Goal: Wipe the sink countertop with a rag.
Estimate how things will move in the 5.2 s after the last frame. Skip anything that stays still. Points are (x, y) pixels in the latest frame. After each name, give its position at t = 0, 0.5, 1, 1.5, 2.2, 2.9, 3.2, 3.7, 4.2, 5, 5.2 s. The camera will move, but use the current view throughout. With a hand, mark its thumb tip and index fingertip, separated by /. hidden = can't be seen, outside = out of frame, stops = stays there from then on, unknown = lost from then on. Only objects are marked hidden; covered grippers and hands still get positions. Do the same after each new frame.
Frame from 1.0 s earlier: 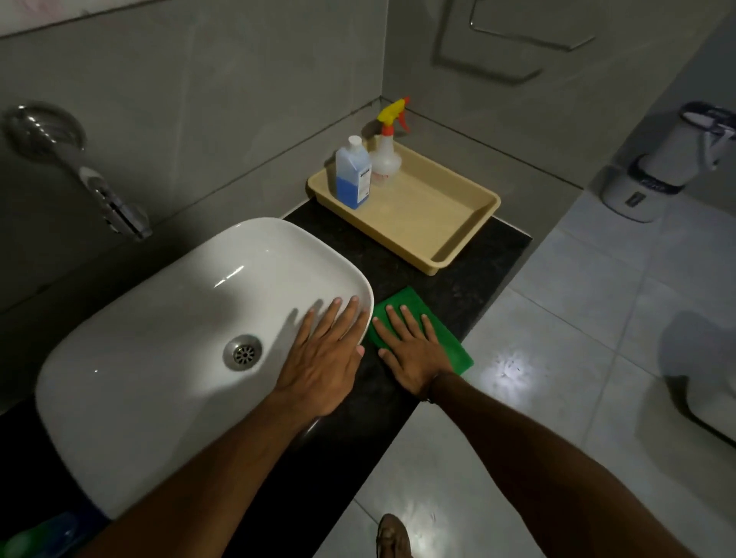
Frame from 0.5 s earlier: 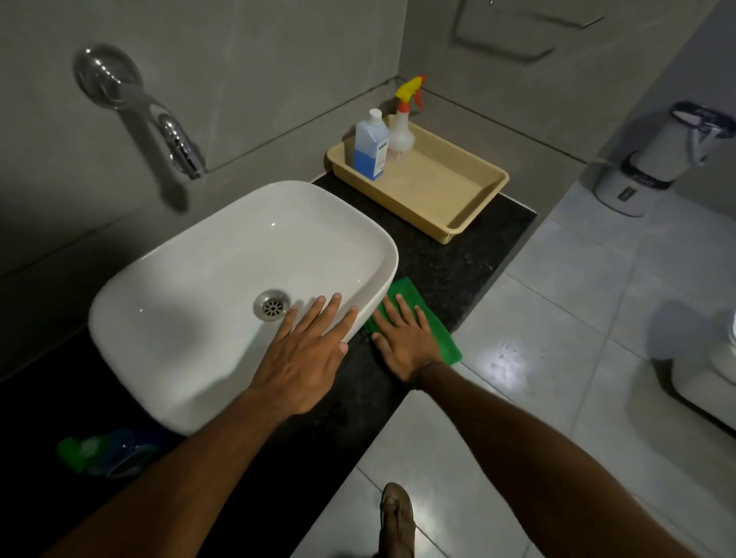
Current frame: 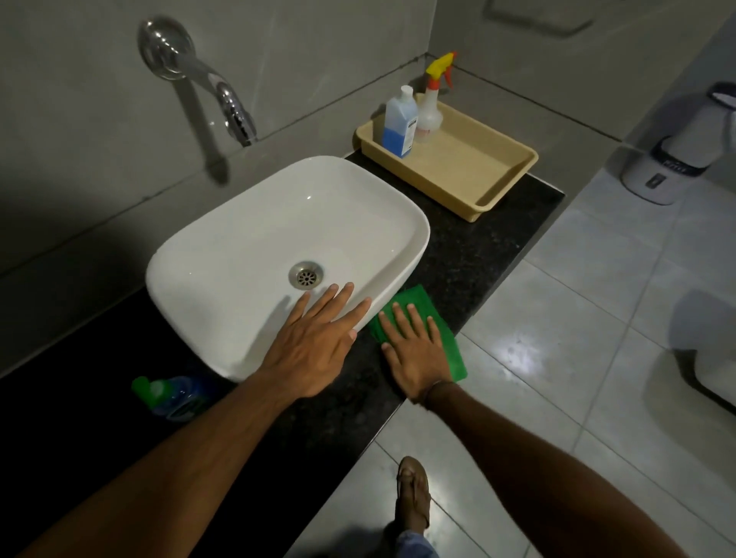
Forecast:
green rag: (419, 336) (380, 376) (348, 408) (325, 438) (282, 502) (291, 508) (252, 505) (233, 518) (365, 413) (465, 255) (508, 167)
left hand: (349, 327)/(364, 294) (327, 340)/(348, 308) (315, 347)/(338, 319) (310, 352)/(336, 324) (304, 360)/(331, 331) (304, 362)/(329, 331) (304, 361)/(329, 333) (304, 363)/(330, 334) (359, 332)/(377, 294) (465, 200)/(445, 176) (470, 153)/(445, 141)
right hand: (384, 344)/(383, 312) (344, 391)/(342, 353) (316, 431)/(306, 392) (291, 465)/(271, 421) (249, 534)/(219, 492) (267, 537)/(235, 498) (215, 546)/(190, 501) outside/(168, 523) (336, 428)/(318, 392) (458, 246)/(446, 225) (517, 160)/(508, 132)

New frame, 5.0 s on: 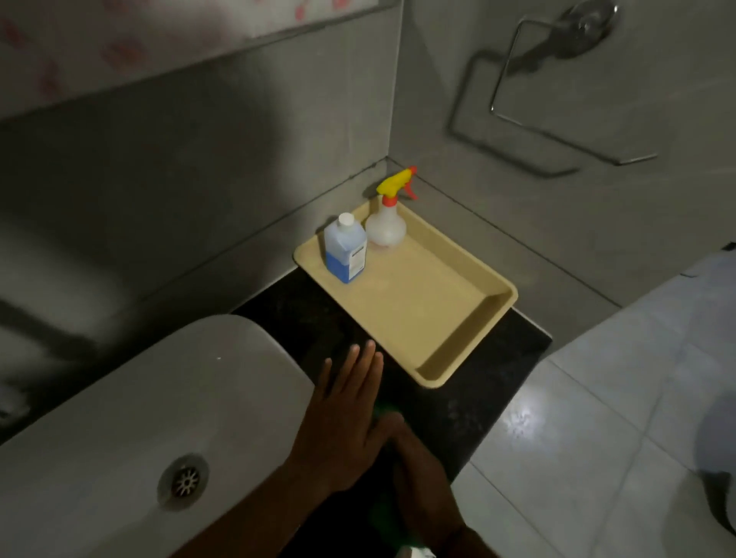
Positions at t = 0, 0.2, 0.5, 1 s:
green rag: (394, 474) (459, 356) (448, 276) (446, 287)
left hand: (393, 408)/(377, 355) (409, 333)/(387, 296) (427, 308)/(404, 284) (420, 314)/(397, 286)
right hand: (389, 454)/(376, 420) (473, 345)/(463, 304) (433, 279)/(423, 243) (417, 282)/(418, 248)

